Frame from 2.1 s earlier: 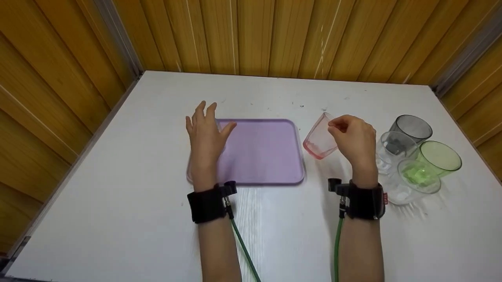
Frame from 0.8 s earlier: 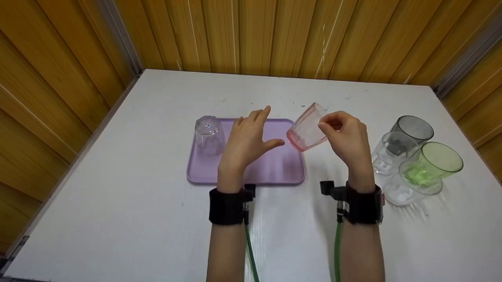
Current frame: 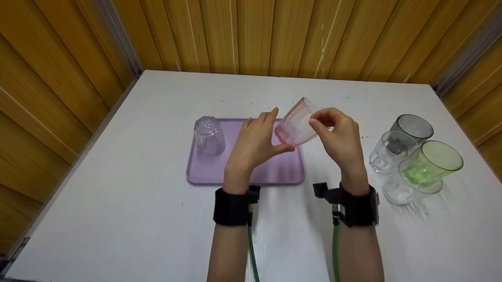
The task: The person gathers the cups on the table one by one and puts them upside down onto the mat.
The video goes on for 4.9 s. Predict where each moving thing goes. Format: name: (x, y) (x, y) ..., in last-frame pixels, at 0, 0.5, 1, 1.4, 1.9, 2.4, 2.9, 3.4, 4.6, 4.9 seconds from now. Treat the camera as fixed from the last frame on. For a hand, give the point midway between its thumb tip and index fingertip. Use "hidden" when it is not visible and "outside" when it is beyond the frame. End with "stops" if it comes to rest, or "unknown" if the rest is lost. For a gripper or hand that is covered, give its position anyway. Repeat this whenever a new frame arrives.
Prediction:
pink translucent cup: (297, 123) (294, 122) (291, 121) (289, 120) (286, 119) (283, 119) (281, 119) (280, 120) stops
left hand: (289, 132) (290, 133) (287, 130) (285, 129) (281, 128) (277, 128) (275, 128) (273, 128) stops
right hand: (317, 122) (312, 121) (310, 119) (309, 118) (308, 118) (307, 119) (306, 121) (305, 122) stops

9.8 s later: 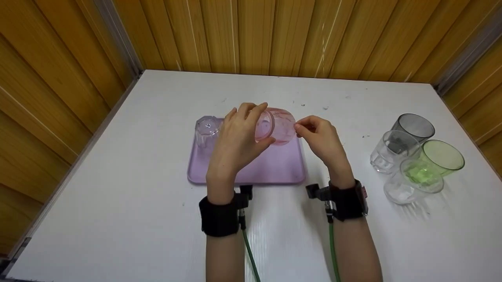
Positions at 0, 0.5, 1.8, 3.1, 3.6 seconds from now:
pink translucent cup: (275, 126) (274, 126) (270, 128) (266, 131) (264, 133)
right hand: (299, 128) (297, 128) (293, 132) (289, 134) (299, 131)

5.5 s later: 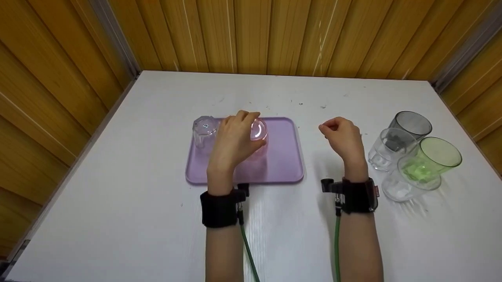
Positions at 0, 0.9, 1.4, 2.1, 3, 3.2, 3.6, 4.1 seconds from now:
right hand: (327, 129) (347, 129) (360, 130) (371, 131) unknown

